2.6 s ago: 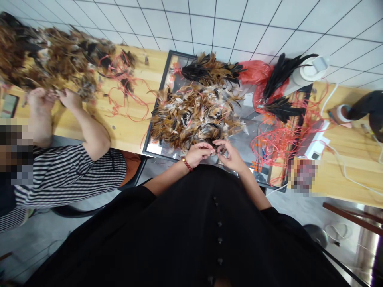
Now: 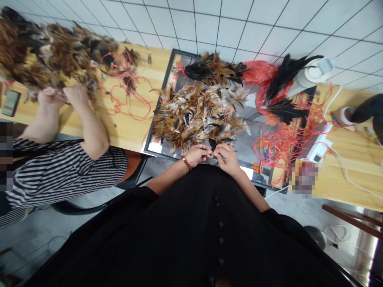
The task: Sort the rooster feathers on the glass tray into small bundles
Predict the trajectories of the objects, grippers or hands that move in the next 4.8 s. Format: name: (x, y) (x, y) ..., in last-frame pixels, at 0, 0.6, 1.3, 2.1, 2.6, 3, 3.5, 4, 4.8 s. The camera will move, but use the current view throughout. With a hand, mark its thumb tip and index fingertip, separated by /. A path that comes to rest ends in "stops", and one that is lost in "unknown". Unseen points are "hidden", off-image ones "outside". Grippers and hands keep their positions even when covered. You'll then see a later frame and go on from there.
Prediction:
small bundle of black feathers: (212, 149) (211, 149) (211, 149) (225, 142) (224, 136) (265, 112) (277, 99) stops
strand of red plastic string: hidden hidden hidden hidden hidden hidden hidden (218, 142) (291, 150)
tangle of red plastic strings: (281, 143) (281, 143) (281, 143) (281, 143) (281, 143) (281, 143) (281, 143) (281, 143) (299, 139)
left hand: (214, 153)/(209, 151) (208, 153)/(208, 154) (210, 155)/(204, 152) (217, 160)/(216, 158) (219, 155)/(218, 157) (208, 151)/(206, 149) (209, 163)/(208, 163) (210, 141)/(208, 139) (212, 152)/(212, 150)
right hand: (215, 153)/(213, 156) (210, 151)/(205, 152) (215, 150)/(213, 151) (213, 153)/(214, 156) (216, 149)/(217, 152) (252, 125)/(251, 126) (233, 167)/(232, 165) (225, 145)/(223, 143) (292, 150)/(289, 150)

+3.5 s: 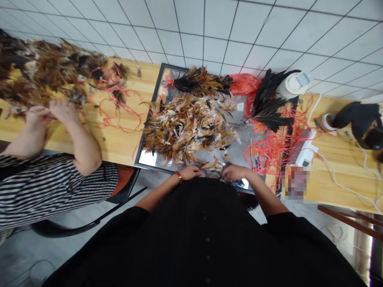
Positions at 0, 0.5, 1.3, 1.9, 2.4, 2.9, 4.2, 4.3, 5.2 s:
strand of red plastic string: hidden (210, 152) (279, 158) (230, 162) (260, 160) hidden (281, 153) (277, 153) (238, 154)
tangle of red plastic strings: (273, 149) (273, 149) (285, 148) stops
left hand: (202, 174)/(200, 174) (201, 152)/(200, 150) (204, 162)/(204, 160) (208, 164)/(208, 163) (207, 164)/(206, 162) (206, 163)/(206, 162) (245, 160)/(240, 163) (243, 157)/(238, 160) (240, 150)/(235, 150)
right hand: (226, 177)/(225, 175) (216, 155)/(215, 153) (280, 159)/(278, 158) (227, 165)/(230, 165) (259, 160)/(258, 162) unknown

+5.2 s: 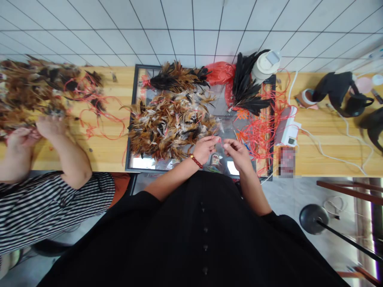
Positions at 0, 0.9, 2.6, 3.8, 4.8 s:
strand of red plastic string: (221, 142) (220, 143) (253, 139) (226, 137) (218, 146)
left hand: (222, 138)/(218, 139) (202, 127)/(198, 131) (216, 135)/(213, 137) (204, 120)/(201, 127) (207, 124)/(201, 131)
right hand: (224, 145)/(225, 145) (239, 157)/(239, 160) (291, 136)/(286, 136) (249, 147)/(250, 148) (226, 153)/(225, 155)

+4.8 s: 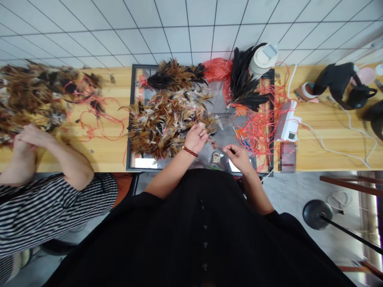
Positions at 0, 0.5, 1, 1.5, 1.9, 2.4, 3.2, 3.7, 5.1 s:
strand of red plastic string: (215, 143) (223, 143) (209, 140) (205, 137) (210, 140) (210, 135) (211, 137) (204, 136) (230, 155)
left hand: (204, 122)/(199, 129) (197, 119)/(192, 125) (203, 120)/(199, 125) (198, 117)/(196, 124) (192, 117)/(189, 123) (190, 116)/(188, 122) (193, 115)/(190, 125) (193, 114)/(188, 121) (205, 125)/(205, 129)
right hand: (224, 150)/(223, 152) (244, 151)/(246, 154) (210, 152)/(209, 142) (206, 151)/(205, 143) (221, 151)/(220, 153) (224, 141)/(223, 141) (216, 137)/(218, 135) (217, 139)/(214, 141) (263, 178)/(262, 180)

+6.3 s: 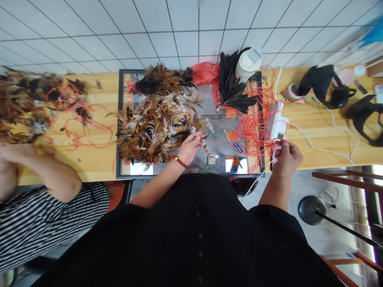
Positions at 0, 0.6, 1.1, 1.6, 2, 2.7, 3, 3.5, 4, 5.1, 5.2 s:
strand of red plastic string: (266, 143) (222, 146) (235, 139) (227, 151) (247, 142) (245, 134) (245, 139) (286, 134) hidden (246, 151) (237, 149)
left hand: (203, 138)/(203, 135) (220, 141)/(219, 145) (206, 133)/(206, 137) (223, 147)/(221, 151) (218, 154)/(215, 158) (204, 146)/(203, 147) (204, 146)/(204, 147) (205, 145)/(204, 147) (216, 151)/(217, 150) (226, 148)/(225, 150) (237, 148)/(234, 150)
right hand: (279, 141)/(273, 142) (229, 157)/(226, 153) (268, 150)/(267, 150) (236, 154)/(245, 135) (295, 126)/(292, 129) (248, 137)/(246, 134) (239, 139)/(242, 141) (290, 132)/(287, 136) unknown

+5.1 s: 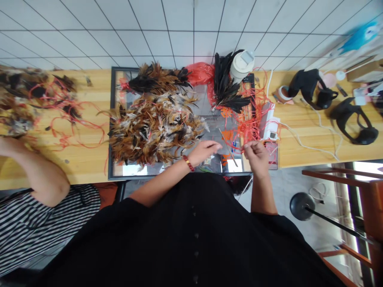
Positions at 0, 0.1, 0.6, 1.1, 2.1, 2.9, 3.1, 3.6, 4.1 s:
strand of red plastic string: (241, 149) (233, 147) (237, 141) (221, 155) hidden (208, 150) (214, 146) (248, 132) (267, 126)
left hand: (223, 146)/(221, 148) (233, 146)/(230, 148) (211, 136)/(209, 139) (212, 153)/(211, 148) (206, 146)/(207, 144) (208, 144)/(205, 146) (200, 139)/(198, 141) (207, 151)/(207, 149) (203, 146)/(203, 145)
right hand: (246, 145)/(247, 147) (234, 148)/(234, 150) (268, 142)/(267, 142) (232, 160)/(230, 159) unknown

